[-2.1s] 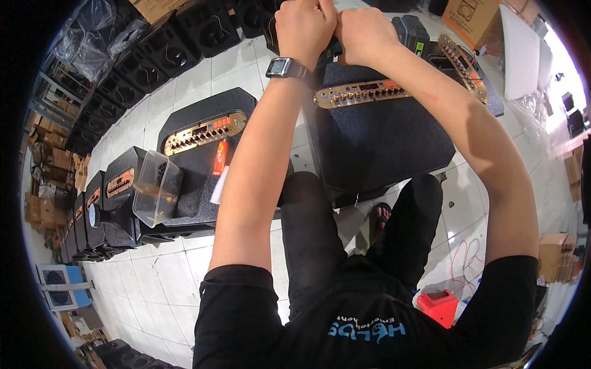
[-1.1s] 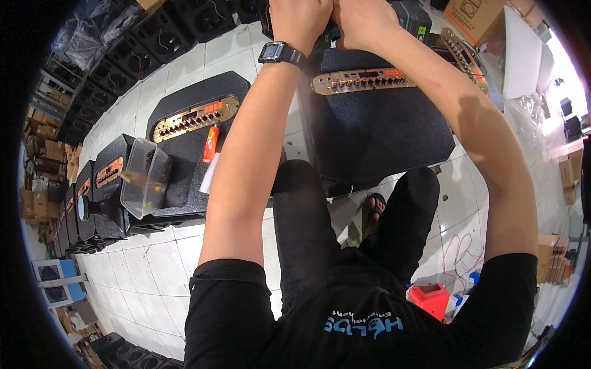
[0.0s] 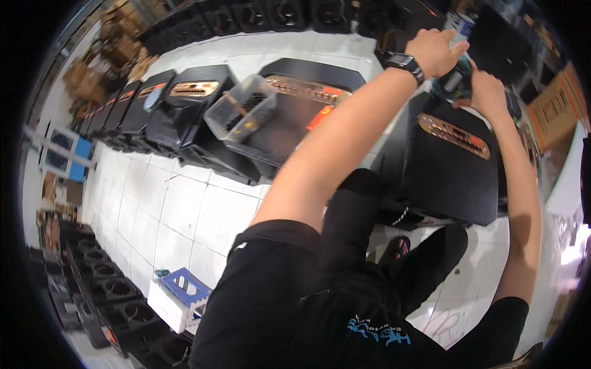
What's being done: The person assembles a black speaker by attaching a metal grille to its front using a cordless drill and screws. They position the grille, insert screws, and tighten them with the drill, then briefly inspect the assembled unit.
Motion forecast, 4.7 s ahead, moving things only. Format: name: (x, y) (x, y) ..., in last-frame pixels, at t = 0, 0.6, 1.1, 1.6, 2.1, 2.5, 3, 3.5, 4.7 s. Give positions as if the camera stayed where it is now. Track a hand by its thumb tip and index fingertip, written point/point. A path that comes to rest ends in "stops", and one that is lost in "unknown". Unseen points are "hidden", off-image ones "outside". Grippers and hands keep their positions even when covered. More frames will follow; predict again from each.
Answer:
teal and black cordless drill: (456, 74) (512, 95) (526, 152) (521, 165) (519, 164) (511, 124) (477, 94) (473, 95) (469, 109)
small black screw: hidden hidden hidden (434, 151) (439, 154) (442, 138) hidden hidden hidden
left hand: (454, 44)/(444, 36) (259, 95)/(255, 93) (298, 76)/(293, 71) (429, 151)/(429, 146) (433, 157)/(434, 152) (435, 146)/(435, 140) (428, 124)/(422, 122) (426, 127)/(420, 124) (508, 78)/(485, 82)
right hand: (460, 102)/(469, 65) (503, 117)/(536, 84) (508, 176)/(546, 156) (503, 188)/(534, 172) (504, 186)/(533, 174) (498, 151)/(538, 122) (474, 120)/(502, 90) (471, 121)/(498, 94) (484, 112)/(487, 101)

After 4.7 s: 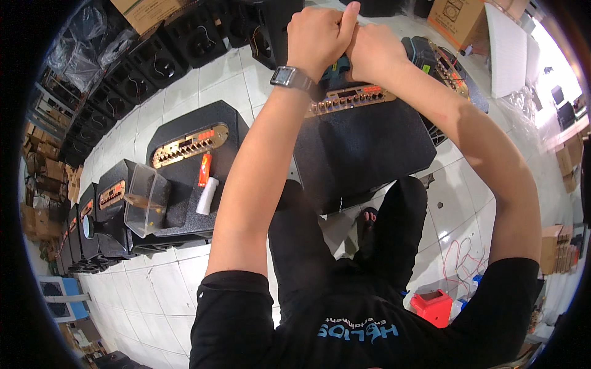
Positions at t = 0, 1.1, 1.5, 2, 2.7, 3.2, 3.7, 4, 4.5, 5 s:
teal and black cordless drill: (338, 68) (339, 75) (337, 53) (403, 56) (450, 72) (453, 80) (465, 172) (425, 213) (399, 234) (416, 223)
small black screw: hidden hidden hidden hidden hidden hidden hidden (314, 170) (338, 148) (339, 141)
left hand: (358, 9)/(339, 30) (347, 12)/(331, 35) (309, 18)/(299, 20) (160, 170)/(154, 168) (147, 171)/(141, 171) (152, 177)/(142, 182) (141, 142)/(137, 132) (286, 150)/(294, 136) (315, 143)/(331, 138) (327, 137)/(342, 134)
right hand: (360, 59)/(358, 47) (353, 67)/(354, 47) (358, 70)/(347, 25) (402, 87)/(421, 28) (445, 99)/(477, 74) (445, 105)/(465, 91) (451, 196)/(437, 153) (394, 237)/(396, 211) (371, 255)/(370, 242) (397, 234)/(404, 218)

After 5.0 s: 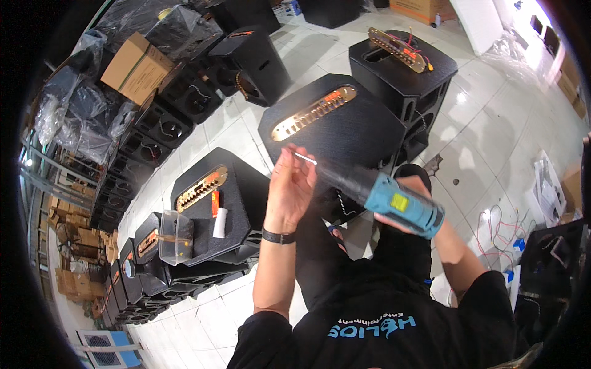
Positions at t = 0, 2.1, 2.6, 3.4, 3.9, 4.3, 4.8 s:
teal and black cordless drill: (392, 200) (368, 53) (342, 56) (339, 49) (329, 51) stops
left hand: (281, 151)/(293, 145) (334, 25)/(332, 25) (325, 20)/(323, 33) (329, 9)/(327, 21) (312, 12)/(313, 26) stops
right hand: (377, 216)/(380, 199) (352, 67)/(359, 65) (343, 70)/(344, 64) (352, 53)/(354, 38) (344, 52)/(345, 39) stops

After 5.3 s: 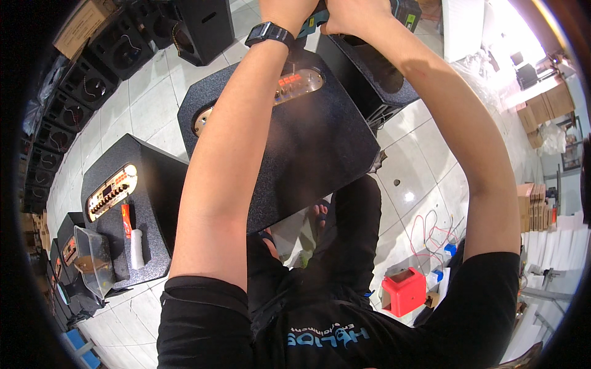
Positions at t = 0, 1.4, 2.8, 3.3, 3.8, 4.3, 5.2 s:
teal and black cordless drill: (314, 20) outside (363, 250) (362, 251) (368, 251) (366, 255) (426, 26)
left hand: outside (69, 211)/(68, 211) (147, 259)/(150, 248) (233, 256)/(242, 244) (242, 263)/(251, 249) (243, 262)/(253, 252) (479, 43)/(463, 4)
right hand: (334, 26)/(343, 7) outside (333, 269)/(345, 242) (331, 269)/(341, 246) (335, 268)/(347, 246) (337, 265)/(354, 247) (410, 60)/(430, 39)

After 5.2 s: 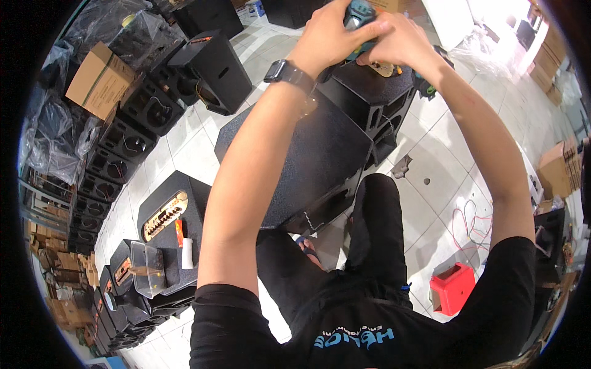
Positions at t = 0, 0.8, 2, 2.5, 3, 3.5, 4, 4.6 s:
teal and black cordless drill: (358, 32) (321, 49) (316, 54) (322, 58) (318, 61) (321, 60) (322, 60) (320, 50)
left hand: (388, 23)/outside (326, 22)/(317, 17) (311, 17)/(308, 20) (321, 18)/(317, 21) (318, 21)/(314, 23) (317, 20)/(314, 23) (315, 21)/(311, 23) (216, 79)/(204, 58)
right hand: (365, 62)/(377, 38) (339, 58)/(339, 43) (334, 57)/(334, 40) (340, 58)/(344, 43) (338, 58)/(341, 43) (339, 56)/(342, 43) (338, 54)/(341, 42) (339, 62)/(337, 34)

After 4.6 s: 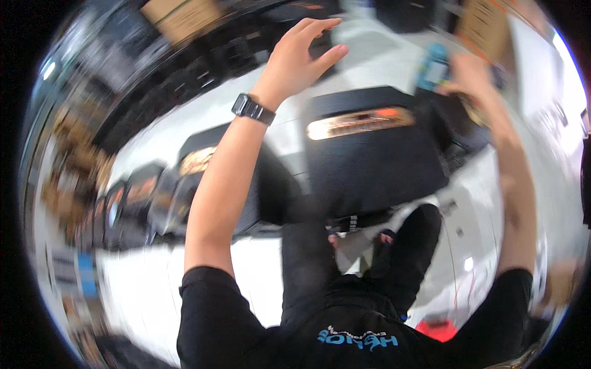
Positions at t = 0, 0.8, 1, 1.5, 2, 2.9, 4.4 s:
teal and black cordless drill: (434, 70) (467, 225) (451, 239) (436, 247) (406, 241) (417, 237) (439, 78)
small black screw: hidden hidden hidden hidden (274, 220) (315, 226) hidden
left hand: (343, 50)/(334, 23) (192, 185)/(185, 175) (190, 188)/(187, 178) (178, 182)/(177, 172) (269, 221)/(279, 216) (312, 226)/(324, 221) (453, 53)/(445, 49)
right hand: (447, 90)/(455, 63) (447, 240)/(480, 217) (428, 255)/(458, 233) (415, 262)/(440, 240) (379, 259)/(406, 236) (392, 252)/(419, 230) (448, 97)/(454, 75)

